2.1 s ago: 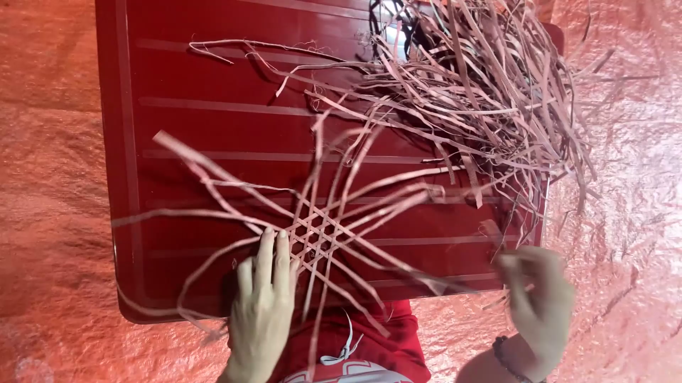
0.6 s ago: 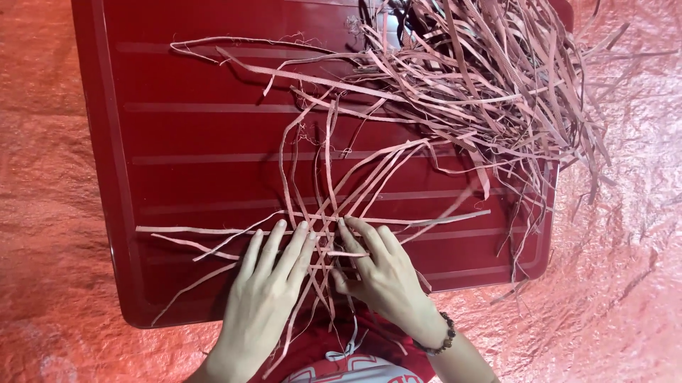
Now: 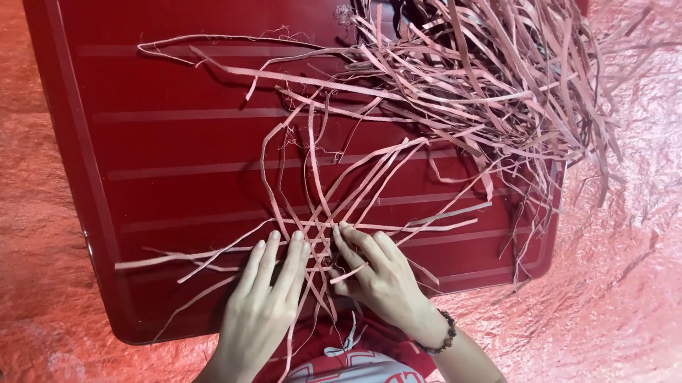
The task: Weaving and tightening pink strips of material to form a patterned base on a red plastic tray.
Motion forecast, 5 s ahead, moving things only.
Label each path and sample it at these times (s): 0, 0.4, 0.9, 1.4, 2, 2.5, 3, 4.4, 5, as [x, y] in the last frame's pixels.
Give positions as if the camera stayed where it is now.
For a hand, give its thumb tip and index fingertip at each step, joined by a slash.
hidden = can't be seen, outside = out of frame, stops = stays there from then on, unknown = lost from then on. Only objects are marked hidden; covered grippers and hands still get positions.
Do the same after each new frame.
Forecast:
left hand: [284, 271]/[305, 243] [287, 263]/[305, 245] [282, 267]/[305, 238] [281, 262]/[311, 221] [268, 261]/[312, 227] [271, 261]/[310, 234] [274, 260]/[311, 237] [267, 278]/[312, 242] [329, 282]/[294, 247]
right hand: [332, 270]/[336, 233] [331, 262]/[336, 229] [331, 268]/[342, 236] [332, 268]/[345, 225] [331, 269]/[342, 224] [330, 268]/[339, 225] [330, 268]/[339, 227] [330, 283]/[337, 232] [335, 261]/[311, 227]

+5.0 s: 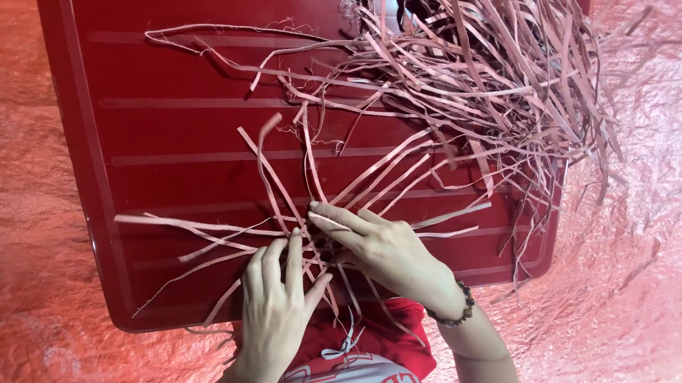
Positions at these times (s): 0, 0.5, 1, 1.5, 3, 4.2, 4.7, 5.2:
left hand: [329, 271]/[295, 235] [321, 263]/[298, 232] [318, 261]/[299, 232] [315, 259]/[300, 231] [261, 251]/[310, 220] [285, 254]/[311, 225] [288, 245]/[312, 220] [286, 241]/[308, 222]
right hand: [335, 250]/[312, 215] [338, 246]/[311, 217] [345, 242]/[317, 221] [343, 243]/[319, 222] [327, 277]/[349, 233] [308, 275]/[334, 222] [313, 268]/[333, 222] [316, 263]/[333, 221]

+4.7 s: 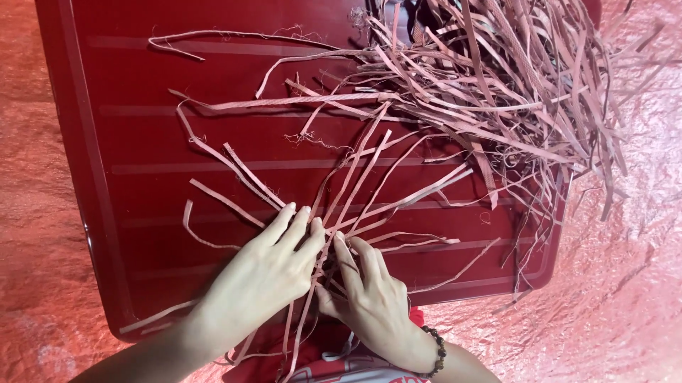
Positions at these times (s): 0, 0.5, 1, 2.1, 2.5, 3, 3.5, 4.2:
left hand: [292, 258]/[317, 233] [290, 255]/[313, 236] [291, 245]/[325, 229] [301, 239]/[321, 230] [288, 244]/[319, 233] [300, 256]/[312, 234] [299, 254]/[322, 229] [291, 273]/[319, 242]
right hand: [317, 282]/[339, 236] [321, 277]/[339, 235] [320, 277]/[348, 240] [324, 278]/[347, 240] [323, 278]/[345, 241] [329, 265]/[344, 238] [329, 262]/[341, 236] [308, 278]/[341, 263]

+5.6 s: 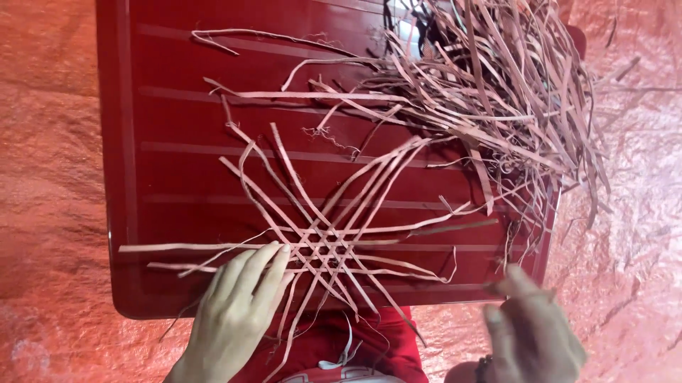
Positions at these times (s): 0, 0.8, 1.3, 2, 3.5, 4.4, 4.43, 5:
woven pink strip base: [322, 250] [319, 247] [322, 247] [324, 247] [320, 246] [330, 250] [330, 251] [335, 255]
left hand: [288, 275]/[286, 248] [306, 284]/[287, 251] [307, 273]/[289, 239] [306, 274]/[291, 241] [307, 262]/[291, 246] [310, 272]/[303, 240] [311, 273]/[303, 242] [301, 281]/[326, 241]
right hand: [488, 309]/[511, 275] [344, 297]/[354, 253] [343, 267]/[342, 240] [344, 270]/[342, 244] [335, 258]/[324, 219] [599, 343]/outside [578, 338]/[668, 349] [346, 282]/[351, 241]

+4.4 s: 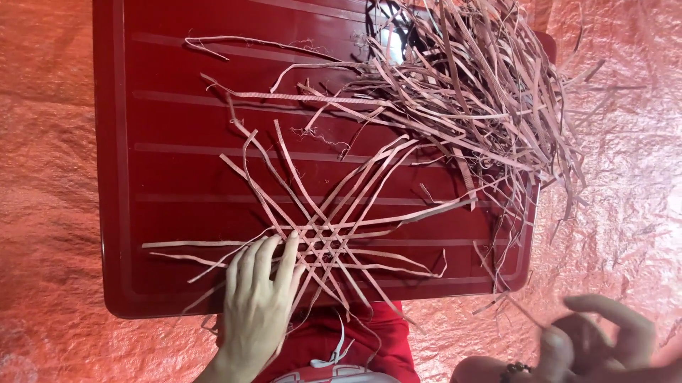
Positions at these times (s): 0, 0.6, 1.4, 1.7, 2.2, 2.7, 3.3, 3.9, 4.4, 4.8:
woven pink strip base: [319, 246] [324, 250] [323, 247] [323, 250] [324, 251] [321, 255] [318, 252] [330, 253] [328, 256] [328, 249]
left hand: [300, 268]/[292, 237] [292, 277]/[315, 235] [315, 269]/[320, 233] [311, 272]/[319, 234] [307, 280]/[314, 242] [331, 287]/[290, 247] [319, 279]/[296, 239] [307, 268]/[293, 215] [312, 238]/[301, 191] [313, 231]/[316, 201]
right hand: [548, 313]/[627, 316] [336, 276]/[338, 236] [334, 266]/[336, 238] [332, 262]/[334, 242] [333, 268]/[334, 239] [373, 254]/[316, 228] [352, 241]/[312, 225] [427, 243]/[406, 211] [360, 249]/[354, 239] [359, 223]/[357, 214]

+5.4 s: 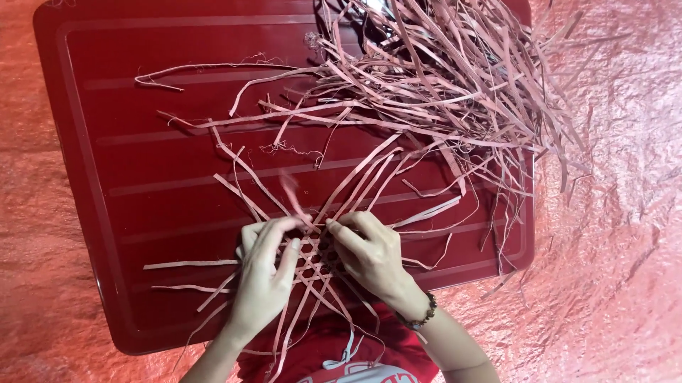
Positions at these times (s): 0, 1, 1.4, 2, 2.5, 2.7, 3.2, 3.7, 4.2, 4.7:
left hand: [297, 244]/[306, 220] [311, 239]/[309, 227] [309, 238]/[306, 223] [312, 241]/[318, 216] [298, 250]/[319, 223] [300, 244]/[316, 224] [311, 241]/[316, 234] [312, 233]/[314, 226] [309, 234]/[310, 237] [301, 241]/[308, 229]
right hand: [331, 231]/[333, 223] [328, 238]/[323, 226] [329, 236]/[323, 219] [330, 236]/[322, 230] [334, 237]/[320, 235] [334, 238]/[320, 237] [327, 232]/[324, 228] stops

